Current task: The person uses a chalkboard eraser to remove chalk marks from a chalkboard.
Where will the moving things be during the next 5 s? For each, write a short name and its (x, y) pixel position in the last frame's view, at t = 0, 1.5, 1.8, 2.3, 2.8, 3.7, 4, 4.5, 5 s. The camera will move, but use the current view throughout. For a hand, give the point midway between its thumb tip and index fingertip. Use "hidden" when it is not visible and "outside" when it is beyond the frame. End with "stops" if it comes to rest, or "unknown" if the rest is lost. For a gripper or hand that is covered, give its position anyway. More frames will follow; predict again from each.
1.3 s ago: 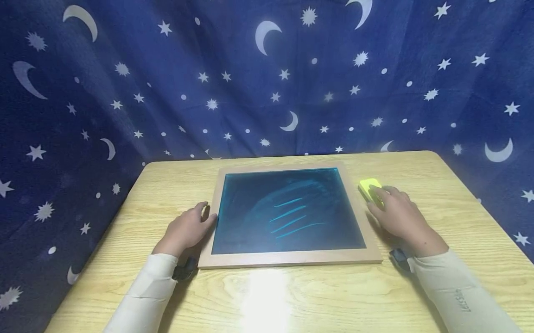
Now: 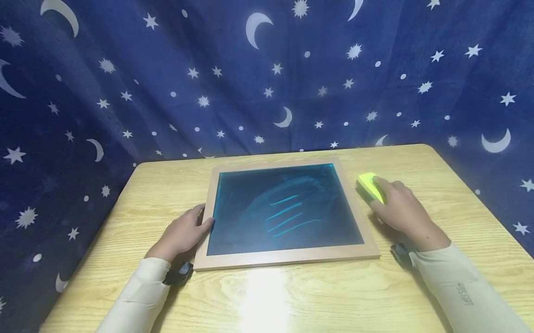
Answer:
yellow chalkboard eraser: (374, 190) (340, 212) (339, 212) (333, 213) (324, 219) (309, 232) (310, 230) (320, 221) (327, 215)
right hand: (377, 188) (340, 214) (339, 216) (333, 218) (323, 222) (309, 236) (309, 234) (318, 225) (325, 220)

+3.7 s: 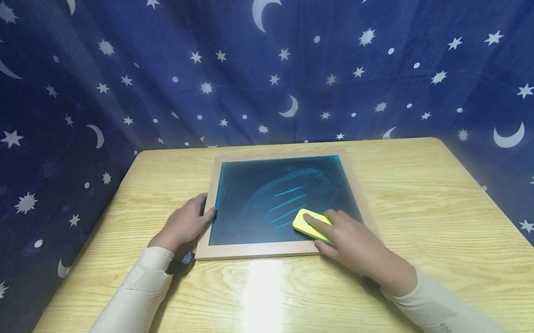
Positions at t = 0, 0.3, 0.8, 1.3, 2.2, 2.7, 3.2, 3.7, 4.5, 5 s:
yellow chalkboard eraser: (314, 226) (314, 224) (325, 215) (332, 209) (322, 216) (313, 226) (311, 229) (312, 225) (318, 219) (317, 219)
right hand: (313, 230) (313, 228) (322, 219) (330, 214) (324, 222) (313, 233) (311, 235) (313, 231) (321, 224) (319, 225)

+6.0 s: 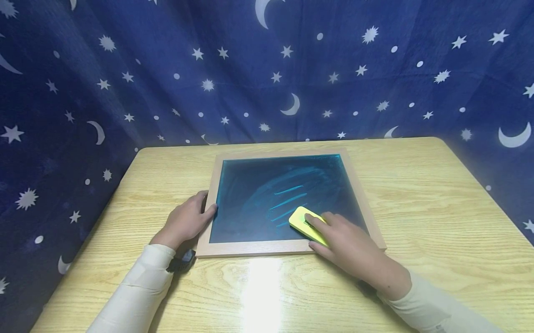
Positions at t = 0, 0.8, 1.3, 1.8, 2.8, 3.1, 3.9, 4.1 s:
yellow chalkboard eraser: (310, 226) (310, 225) (316, 218) (320, 214) (328, 208) stops
right hand: (310, 232) (312, 229) (318, 223) (321, 219) (330, 212) stops

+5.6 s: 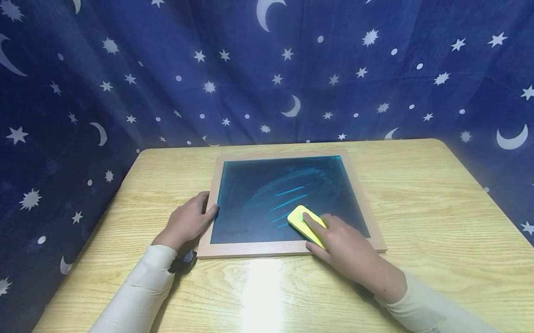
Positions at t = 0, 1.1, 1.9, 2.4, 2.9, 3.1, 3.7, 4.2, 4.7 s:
yellow chalkboard eraser: (307, 225) (318, 217) (325, 212) (323, 213) (314, 217) (312, 219) (300, 225) (286, 232) (292, 227)
right hand: (307, 232) (319, 222) (325, 218) (323, 219) (315, 224) (312, 225) (300, 231) (286, 240) (293, 232)

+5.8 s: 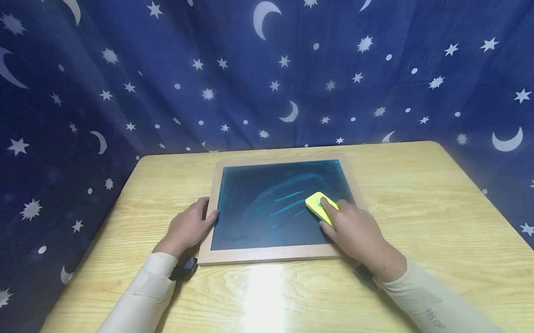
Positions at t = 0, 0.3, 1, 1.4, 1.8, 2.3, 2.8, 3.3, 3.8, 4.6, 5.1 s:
yellow chalkboard eraser: (322, 208) (321, 210) (304, 220) (293, 226) (286, 236) (283, 236) (286, 231) (303, 213) (318, 202) (323, 199) (311, 202)
right hand: (325, 212) (321, 215) (304, 227) (294, 234) (288, 240) (285, 246) (289, 240) (306, 223) (321, 211) (324, 207) (313, 213)

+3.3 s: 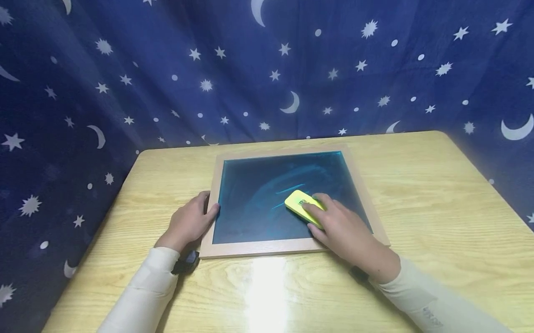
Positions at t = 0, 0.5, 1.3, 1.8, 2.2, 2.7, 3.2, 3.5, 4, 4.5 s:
yellow chalkboard eraser: (305, 207) (320, 196) (325, 193) (313, 196) (298, 208) (284, 226) (285, 225) (293, 213) (315, 196) (327, 190)
right hand: (308, 217) (323, 204) (326, 201) (315, 207) (302, 221) (289, 237) (289, 236) (296, 224) (318, 205) (331, 198)

